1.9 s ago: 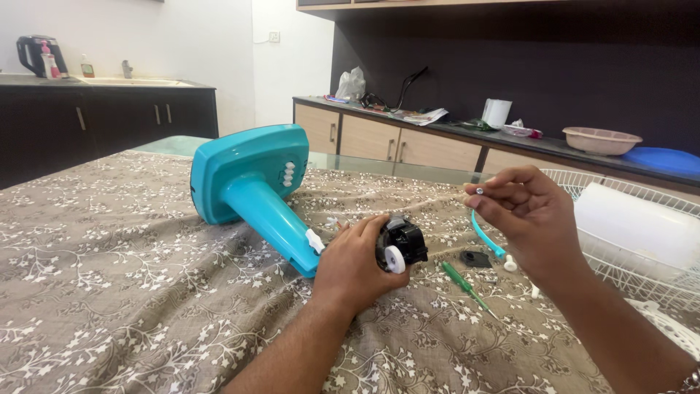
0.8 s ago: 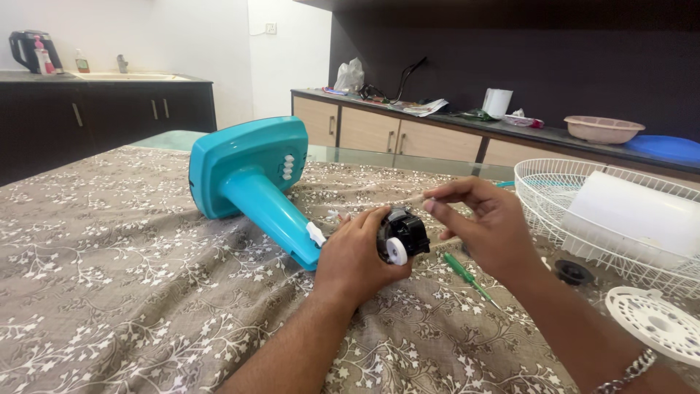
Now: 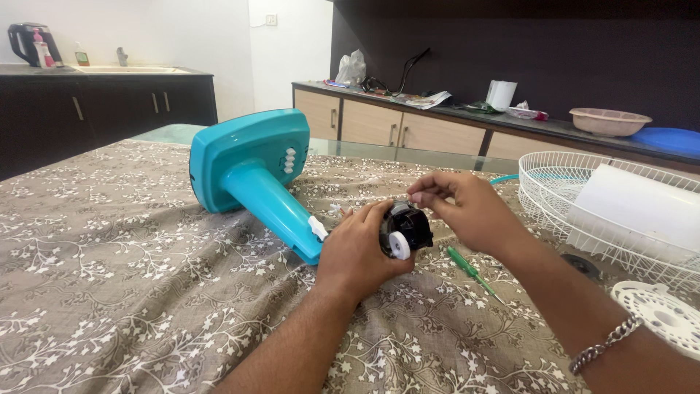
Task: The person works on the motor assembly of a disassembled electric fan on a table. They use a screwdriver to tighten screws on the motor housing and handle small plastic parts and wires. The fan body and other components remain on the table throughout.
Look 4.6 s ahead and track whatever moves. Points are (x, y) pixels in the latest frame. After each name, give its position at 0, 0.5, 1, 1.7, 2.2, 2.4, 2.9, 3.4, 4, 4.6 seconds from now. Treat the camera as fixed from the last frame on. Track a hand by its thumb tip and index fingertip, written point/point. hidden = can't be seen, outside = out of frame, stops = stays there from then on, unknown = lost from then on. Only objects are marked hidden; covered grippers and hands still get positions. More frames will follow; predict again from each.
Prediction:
small silver screw: (410, 200) (399, 216) hidden hidden hidden hidden hidden hidden hidden hidden
right hand: (416, 200)/(410, 195) (407, 215)/(396, 212) (401, 220)/(398, 215) (396, 222)/(392, 212) (395, 222)/(403, 198) (397, 224)/(408, 202) (397, 224)/(404, 205) (398, 225)/(410, 208) (402, 219)/(411, 205) (399, 225)/(412, 209)

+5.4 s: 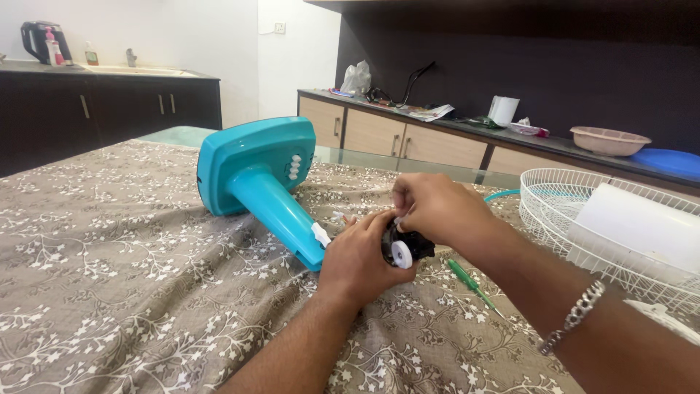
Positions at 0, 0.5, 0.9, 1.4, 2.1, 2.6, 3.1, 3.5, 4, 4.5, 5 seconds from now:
green-handled screwdriver: (472, 286) (472, 286) (473, 283) (456, 201) (434, 238) (433, 238) (425, 234) hidden hidden hidden (419, 234)
right hand: (405, 227)/(405, 212) (455, 252)/(470, 247) (457, 277)/(462, 263) (467, 202)/(470, 197) (435, 249)/(442, 231) (433, 252)/(440, 234) (430, 252)/(425, 220) (429, 253)/(418, 227) (421, 261)/(411, 226) (427, 256)/(407, 230) (422, 254)/(416, 222)

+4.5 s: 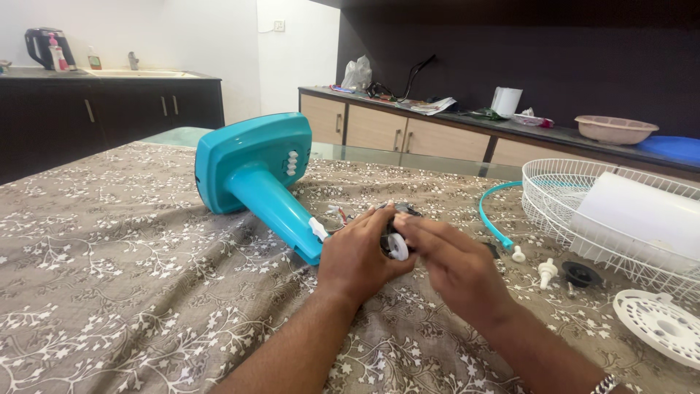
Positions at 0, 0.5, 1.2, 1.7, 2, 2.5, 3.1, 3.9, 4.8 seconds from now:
green-handled screwdriver: hidden (411, 228) (419, 228) (412, 243) (402, 255) (427, 240) (450, 222) (424, 234) (415, 227)
right hand: (424, 250)/(402, 225) (419, 248)/(413, 217) (420, 247)/(418, 217) (427, 249)/(410, 221) (413, 266)/(409, 248) (432, 251)/(429, 232) (455, 229)/(457, 220) (427, 246)/(426, 226) (422, 247)/(419, 208)

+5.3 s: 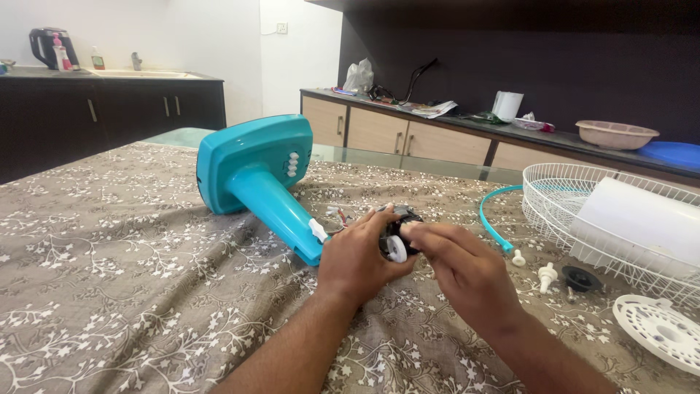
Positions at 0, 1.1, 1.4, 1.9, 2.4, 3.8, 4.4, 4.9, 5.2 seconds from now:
green-handled screwdriver: hidden (421, 225) (406, 226) (407, 224) (409, 222) (412, 228) stops
right hand: (423, 256)/(410, 233) (433, 238)/(428, 207) (419, 251)/(407, 228) (415, 253)/(409, 230) (422, 250)/(415, 233) (424, 249)/(418, 214) (422, 251)/(409, 230) (426, 250)/(415, 234) (427, 247)/(416, 227)

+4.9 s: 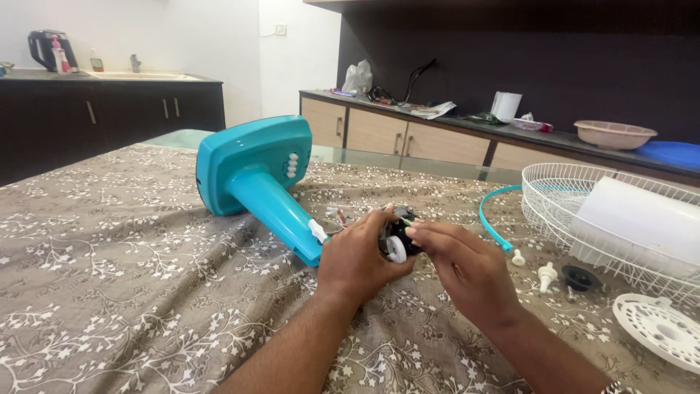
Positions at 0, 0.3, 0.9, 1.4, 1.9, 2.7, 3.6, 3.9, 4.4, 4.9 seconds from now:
green-handled screwdriver: (409, 223) (411, 228) (411, 228) (410, 229) (409, 230) hidden (419, 234) stops
right hand: (426, 250)/(415, 234) (427, 247)/(416, 227) (430, 248)/(421, 230) (422, 247)/(414, 228) (417, 256)/(402, 239) (412, 251)/(405, 219) (415, 246)/(418, 224) (417, 241)/(417, 220) (415, 247)/(417, 229) (409, 243)/(428, 223)

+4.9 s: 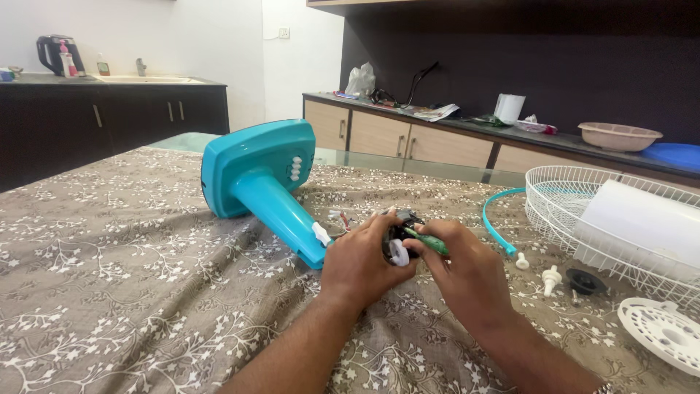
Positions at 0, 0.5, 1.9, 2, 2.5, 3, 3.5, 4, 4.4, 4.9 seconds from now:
green-handled screwdriver: (423, 239) (430, 236) (490, 223) (511, 240) (477, 266) (466, 269) (469, 273) stops
left hand: (413, 262)/(395, 222) (410, 273)/(393, 212) (408, 268)/(398, 217) (410, 267)/(401, 219) (410, 275)/(398, 230) (404, 289)/(399, 238) (420, 297)/(394, 230) (340, 198)/(317, 195) (296, 205)/(244, 214) (317, 213)/(302, 216)
right hand: (411, 246)/(430, 226) (427, 247)/(437, 233) (495, 203)/(492, 222) (511, 209)/(502, 230) (462, 268)/(467, 241) (456, 269)/(458, 259) (457, 268)/(458, 261) (481, 252)/(468, 247) (449, 252)/(452, 255) (441, 264)/(436, 256)

